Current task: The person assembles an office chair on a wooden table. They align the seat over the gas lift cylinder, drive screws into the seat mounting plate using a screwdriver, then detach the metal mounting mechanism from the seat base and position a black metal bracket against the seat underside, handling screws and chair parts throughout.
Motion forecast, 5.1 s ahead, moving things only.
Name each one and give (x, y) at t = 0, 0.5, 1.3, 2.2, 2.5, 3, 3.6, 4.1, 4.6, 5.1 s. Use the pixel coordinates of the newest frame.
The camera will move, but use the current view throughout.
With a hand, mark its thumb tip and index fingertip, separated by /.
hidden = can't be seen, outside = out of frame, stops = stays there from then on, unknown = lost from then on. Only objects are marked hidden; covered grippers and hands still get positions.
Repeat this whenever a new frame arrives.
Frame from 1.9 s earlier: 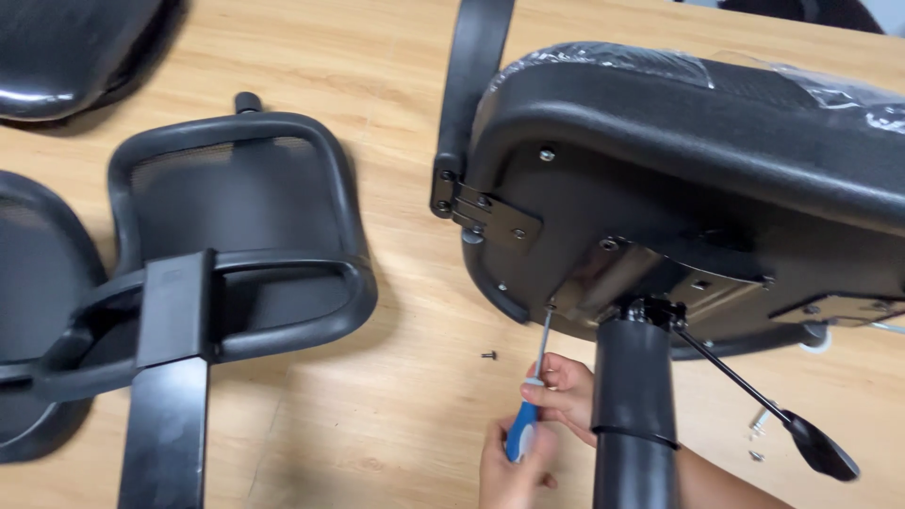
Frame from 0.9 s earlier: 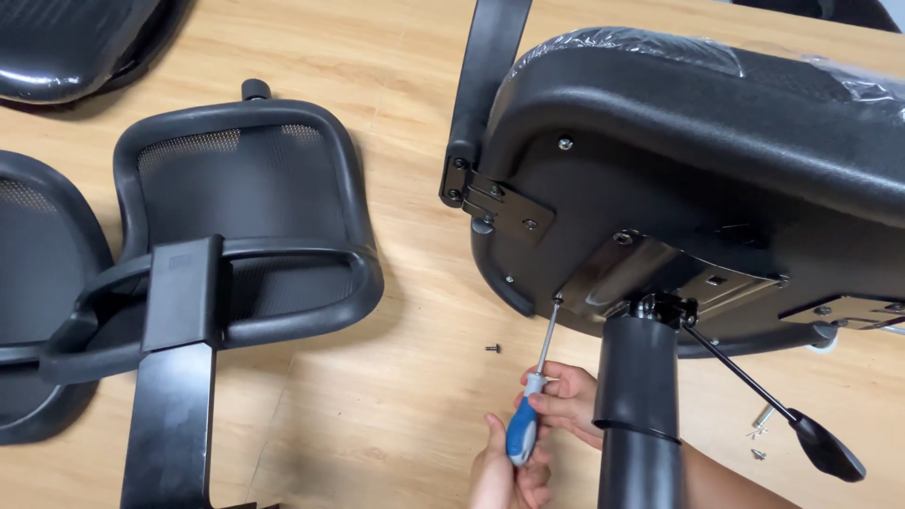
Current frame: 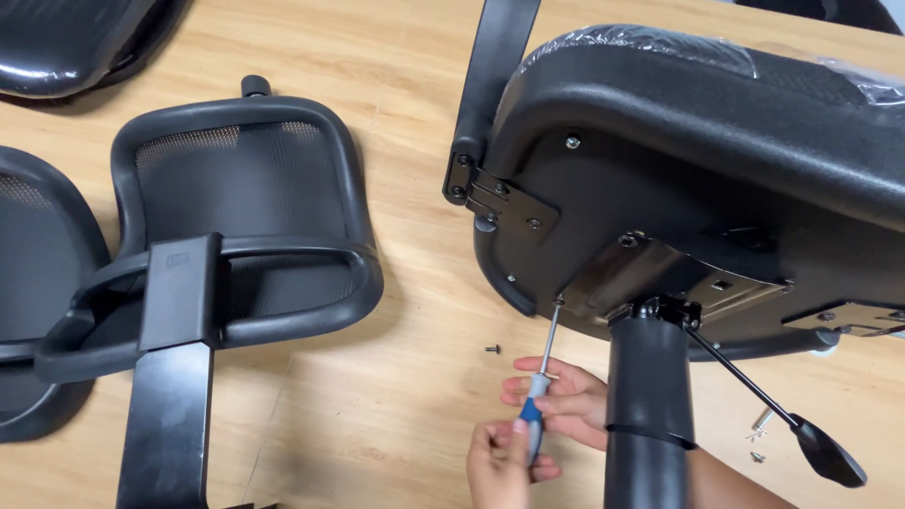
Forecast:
blue-handled screwdriver: (537, 389) (527, 388) (535, 387) (522, 379) (532, 382) (531, 385) (524, 402) (526, 402) (540, 398) (530, 404)
small black screw: (559, 300) (559, 300) (559, 300) (559, 300) (559, 300) (559, 300) (559, 306) (560, 305) (560, 305) (548, 322)
left hand: (519, 419)/(511, 427) (519, 426)/(510, 417) (514, 424)/(542, 458) (516, 411)/(508, 413) (504, 403)/(513, 415) (495, 391)/(511, 410) (503, 419)/(525, 437) (516, 423)/(532, 439) (541, 427)/(546, 429) (531, 442)/(531, 435)
right hand: (531, 399)/(519, 375) (527, 386)/(518, 367) (536, 396)/(513, 361) (526, 384)/(516, 373) (532, 388)/(522, 371) (532, 387)/(521, 375) (566, 308)/(549, 309) (562, 334)/(544, 337) (548, 364)/(532, 359) (562, 324)/(555, 324)

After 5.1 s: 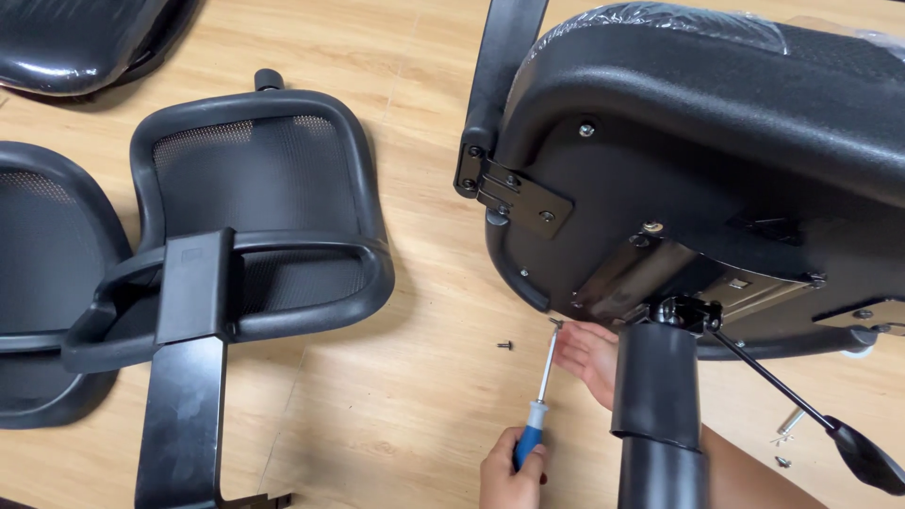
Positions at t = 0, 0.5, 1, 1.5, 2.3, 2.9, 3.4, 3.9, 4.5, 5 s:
blue-handled screwdriver: (539, 407) (686, 368) (702, 436) (697, 431) (704, 455) (710, 476) (718, 465) (477, 406) (862, 182) (761, 227)
left hand: (540, 446)/(540, 439) (649, 461)/(656, 451) (725, 490)/(683, 429) (711, 465)/(690, 447) (692, 438)/(706, 448) (682, 442)/(685, 438) (698, 491)/(687, 466) (431, 431)/(430, 394) (778, 201)/(831, 152) (685, 232)/(707, 229)
right hand: (572, 326)/(565, 325) (685, 386)/(668, 364) (702, 384)/(686, 363) (697, 373)/(683, 366) (706, 424)/(695, 404) (704, 333)/(683, 337) (698, 338)/(687, 338) (706, 338)/(682, 342) (716, 338)/(689, 347) (722, 322)/(711, 328)

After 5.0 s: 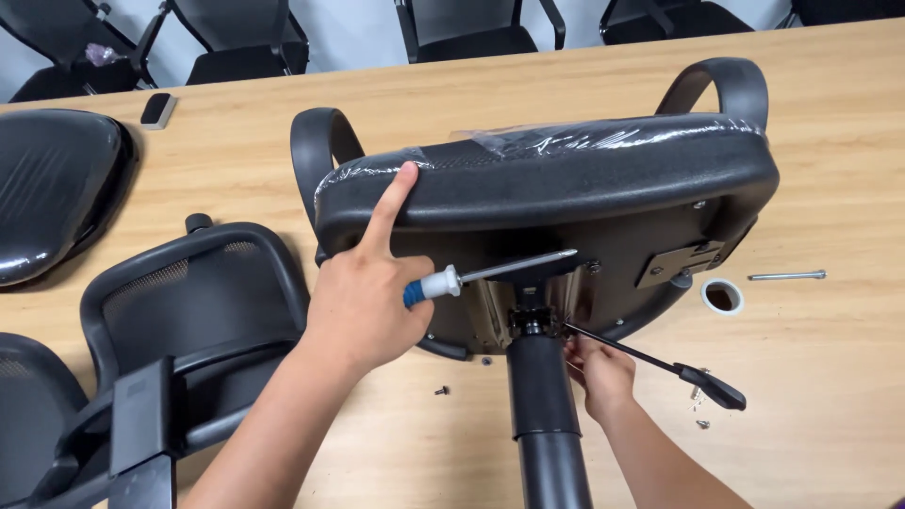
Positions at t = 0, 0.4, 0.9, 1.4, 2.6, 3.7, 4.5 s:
blue-handled screwdriver: (455, 280) (458, 272) (458, 272) (460, 261) (622, 369) (621, 352) (624, 360)
left hand: (412, 295)/(423, 290) (422, 292)/(436, 272) (417, 296)/(434, 270) (440, 287)/(442, 256) (469, 223)/(459, 140) (471, 221)/(456, 139) (468, 221)/(452, 143)
right hand: (582, 335)/(575, 341) (584, 396)/(588, 401) (609, 396)/(599, 390) (455, 271)/(444, 254) (616, 344)/(594, 335) (597, 348)/(594, 345) (648, 379)/(642, 358)

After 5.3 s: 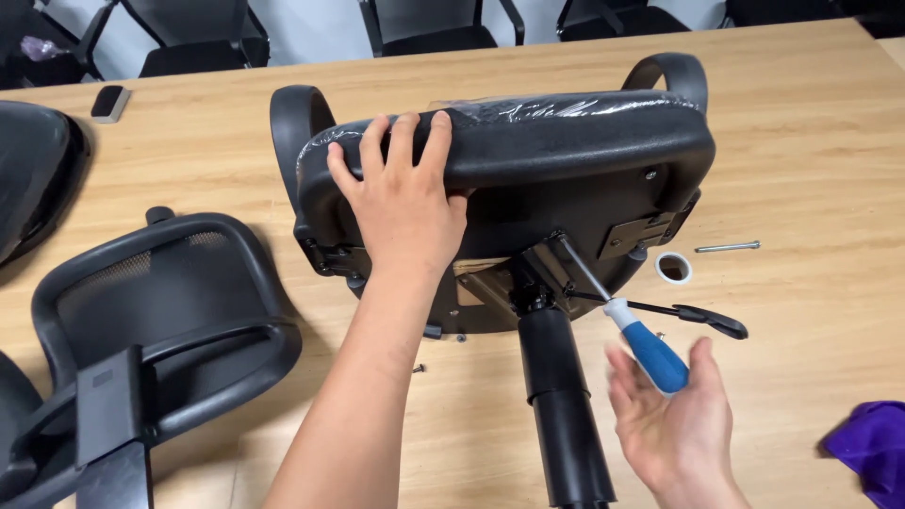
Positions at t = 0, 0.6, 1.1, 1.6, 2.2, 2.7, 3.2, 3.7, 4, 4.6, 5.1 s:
blue-handled screwdriver: (622, 317) (616, 318) (623, 317) (593, 333) (602, 331) (610, 333) (620, 326) (605, 336) (598, 338) (588, 340) (579, 340)
gas lift cylinder with mounting plate and lever: (549, 344) (549, 344) (549, 344) (558, 368) (559, 368) (564, 375) (558, 375) (559, 375) (559, 373) (556, 379) (551, 373)
left hand: (447, 195)/(437, 115) (449, 195)/(438, 109) (548, 280)/(552, 266) (584, 274)/(593, 287) (590, 282)/(593, 297) (586, 270)/(597, 295) (584, 274)/(596, 291) (592, 278)/(600, 296) (596, 278)/(596, 302) (571, 285)/(590, 288) (574, 281)/(582, 292)
right hand: (692, 344)/(641, 337) (630, 341)/(641, 329) (640, 358)/(653, 328) (600, 377)/(636, 327) (627, 363)/(614, 357) (625, 375)/(632, 351) (648, 356)/(650, 343) (637, 381)/(643, 356) (596, 400)/(593, 364) (581, 377)/(609, 348) (583, 380)/(604, 361)

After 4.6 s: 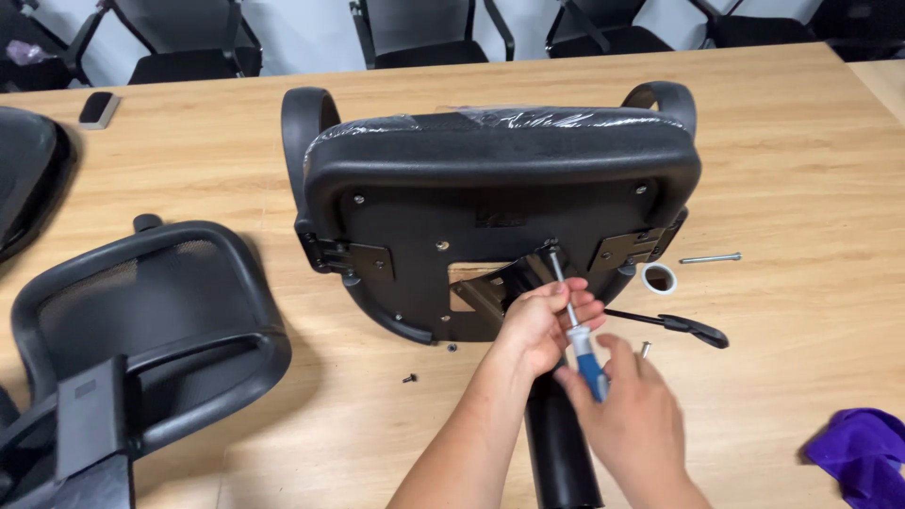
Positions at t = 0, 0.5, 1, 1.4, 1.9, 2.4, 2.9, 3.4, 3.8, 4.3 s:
blue-handled screwdriver: (578, 336) (570, 336) (541, 347) (475, 319) (460, 324) (457, 326) (455, 332) (469, 311) (499, 315) (572, 324)
gas lift cylinder with mounting plate and lever: (549, 376) (543, 369) (554, 366) (542, 355) (533, 361) (534, 360) (536, 368) (534, 366) (550, 374) (584, 382)
small black screw: (552, 247) (552, 247) (557, 251) (556, 255) (554, 260) (553, 266) (561, 275) (619, 330) (655, 365) (692, 401)
left hand: (562, 284)/(581, 287) (565, 280)/(573, 290) (547, 287)/(553, 289) (509, 257)/(507, 267) (504, 298)/(485, 295) (506, 297)/(490, 286) (507, 300)/(487, 302) (507, 301)/(489, 300) (533, 310)/(522, 304) (630, 312)/(622, 307)
right hand: (571, 370)/(599, 343) (573, 374)/(594, 356) (557, 250)/(547, 276) (563, 249)/(569, 274) (560, 258)/(564, 273) (546, 283)/(556, 260) (561, 280)/(580, 278) (715, 356)/(710, 348) (691, 412)/(700, 409) (558, 498)/(565, 462)

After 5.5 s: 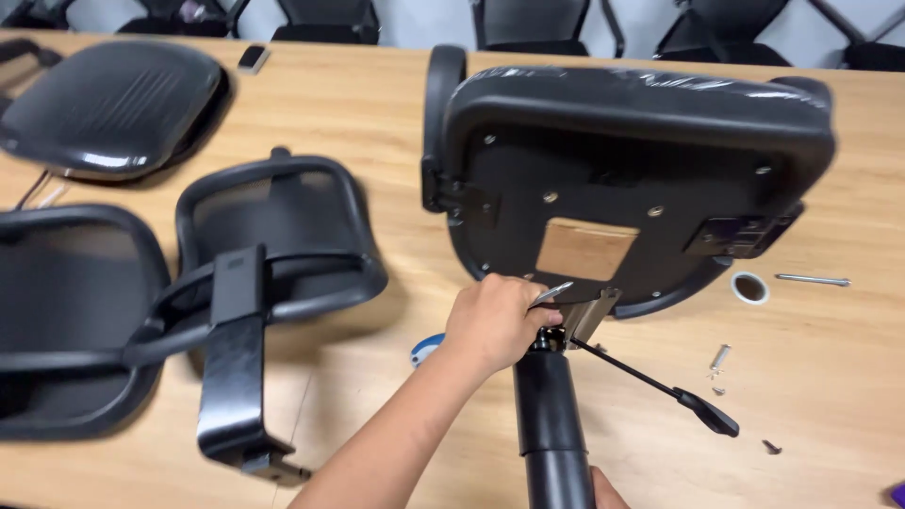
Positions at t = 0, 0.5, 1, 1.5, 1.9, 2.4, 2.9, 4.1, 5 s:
blue-handled screwdriver: (488, 320) (518, 362) (521, 390) (530, 383) (537, 386) (486, 408) (438, 437) (450, 436) (450, 436)
gas lift cylinder with mounting plate and lever: (546, 382) (561, 411) (570, 429) (568, 429) (562, 435) (569, 439) (578, 441) stops
mesh backrest with black metal bracket: (269, 260) (269, 260) (269, 260) (269, 260) (269, 260) (269, 260) (269, 260) (290, 246) (302, 244)
left hand: (562, 317)/(551, 311) (582, 355)/(569, 354) (585, 382)/(572, 375) (599, 391)/(581, 379) (577, 397)/(578, 379) (523, 360)/(518, 343) (448, 400)/(431, 390) (298, 354)/(242, 339) (336, 344)/(311, 349)

